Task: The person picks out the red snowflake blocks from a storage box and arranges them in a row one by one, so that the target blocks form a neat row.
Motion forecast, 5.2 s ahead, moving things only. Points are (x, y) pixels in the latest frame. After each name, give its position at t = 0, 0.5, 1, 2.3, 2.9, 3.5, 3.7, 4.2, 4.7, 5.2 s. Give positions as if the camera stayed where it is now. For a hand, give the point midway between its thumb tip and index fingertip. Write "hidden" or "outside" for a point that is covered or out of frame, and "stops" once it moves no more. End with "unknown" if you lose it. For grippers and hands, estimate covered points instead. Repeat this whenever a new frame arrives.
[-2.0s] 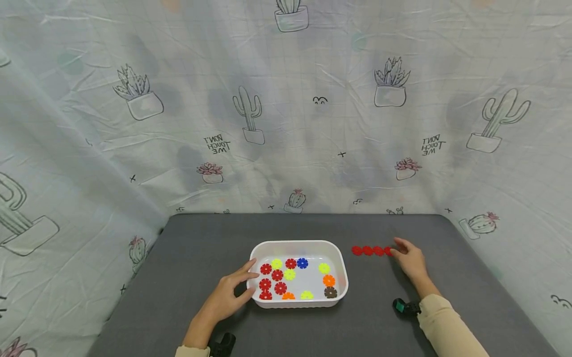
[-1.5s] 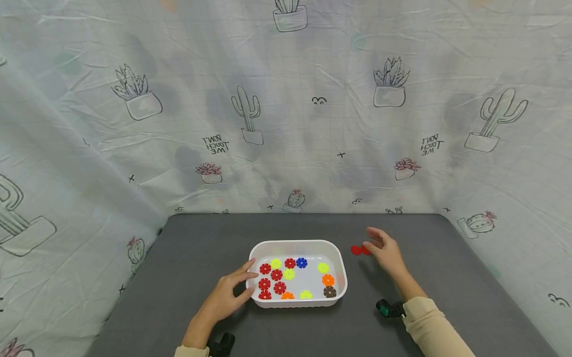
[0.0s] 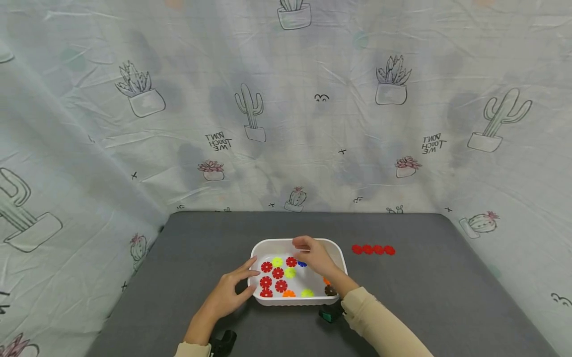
red snowflake block: (291, 262) (291, 262) (290, 260) (292, 261) (294, 260) (294, 255) (294, 253) (303, 250) (331, 243) (371, 238)
right hand: (290, 250) (288, 257) (287, 260) (286, 266) (288, 264) (290, 259) (291, 256) (299, 251) (330, 245) (371, 239)

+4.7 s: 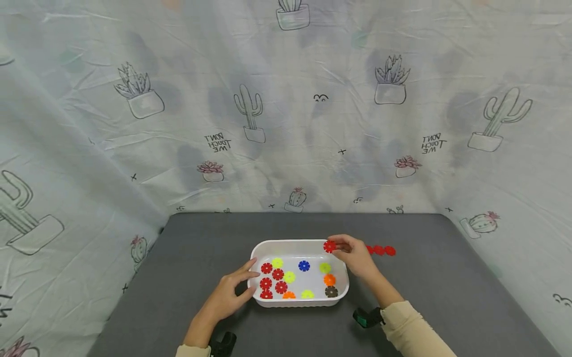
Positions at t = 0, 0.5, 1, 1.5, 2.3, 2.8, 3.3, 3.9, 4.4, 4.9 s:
red snowflake block: (330, 246) (371, 240) (397, 242) (402, 250) stops
right hand: (329, 247) (371, 240) (398, 243) (405, 251) (402, 246) (373, 234) (338, 236) (300, 253) (281, 271) (276, 283)

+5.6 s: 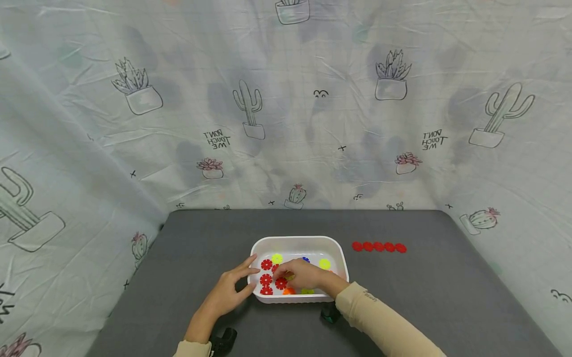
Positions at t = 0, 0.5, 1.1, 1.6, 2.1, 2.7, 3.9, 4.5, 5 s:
red snowflake block: (281, 283) (281, 283) (282, 283) (284, 281) (286, 277) (297, 266) (349, 249) (361, 254) (360, 257)
right hand: (275, 287) (275, 286) (275, 287) (277, 287) (278, 284) (290, 270) (347, 250) (360, 254) (358, 258)

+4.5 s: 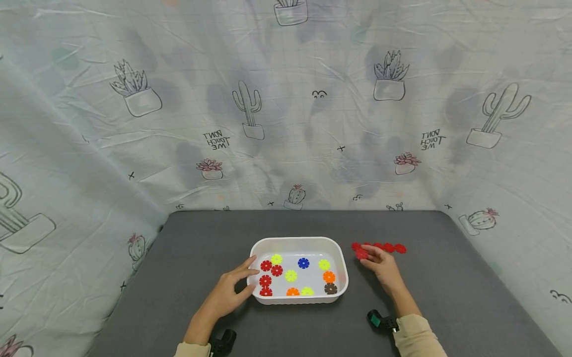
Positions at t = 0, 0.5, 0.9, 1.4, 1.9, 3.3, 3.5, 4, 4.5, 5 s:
right hand: (360, 255) (358, 258) (358, 258) (355, 254) (335, 248) (272, 265) (272, 269) (273, 274) stops

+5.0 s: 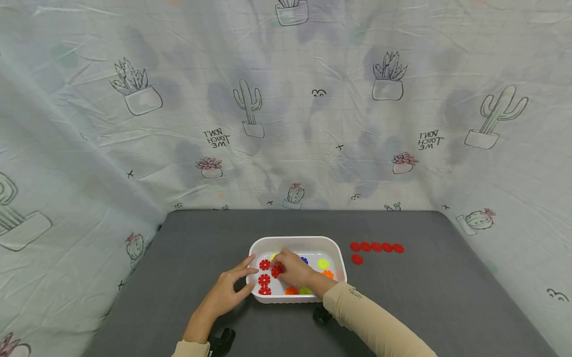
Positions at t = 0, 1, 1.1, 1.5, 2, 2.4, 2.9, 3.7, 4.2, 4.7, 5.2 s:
red snowflake block: (277, 271) (283, 259) (287, 257) (308, 249) (342, 245) (362, 247) (369, 252) (368, 256) stops
right hand: (271, 276) (278, 260) (282, 258) (306, 251) (341, 247) (362, 249) (369, 253) (370, 255) (367, 249) (343, 240) (300, 247)

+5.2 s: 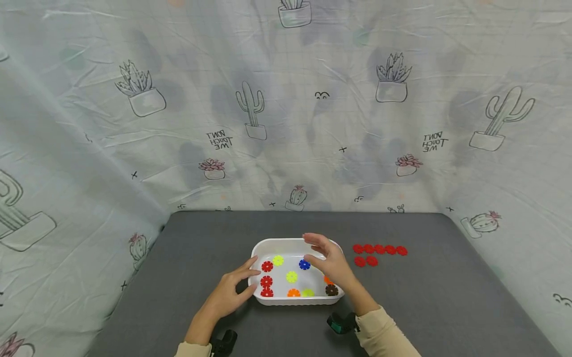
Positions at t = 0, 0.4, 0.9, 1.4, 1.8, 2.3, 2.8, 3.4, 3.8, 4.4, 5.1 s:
red snowflake block: (267, 267) (267, 267) (267, 267) (267, 267) (266, 265) (267, 264) (267, 264) (270, 256) (283, 251) (320, 254) (370, 248)
right hand: (302, 247) (276, 247) (260, 253) (259, 261) (261, 265) (261, 266) (261, 269) (262, 259) (277, 252) (318, 254) (370, 249)

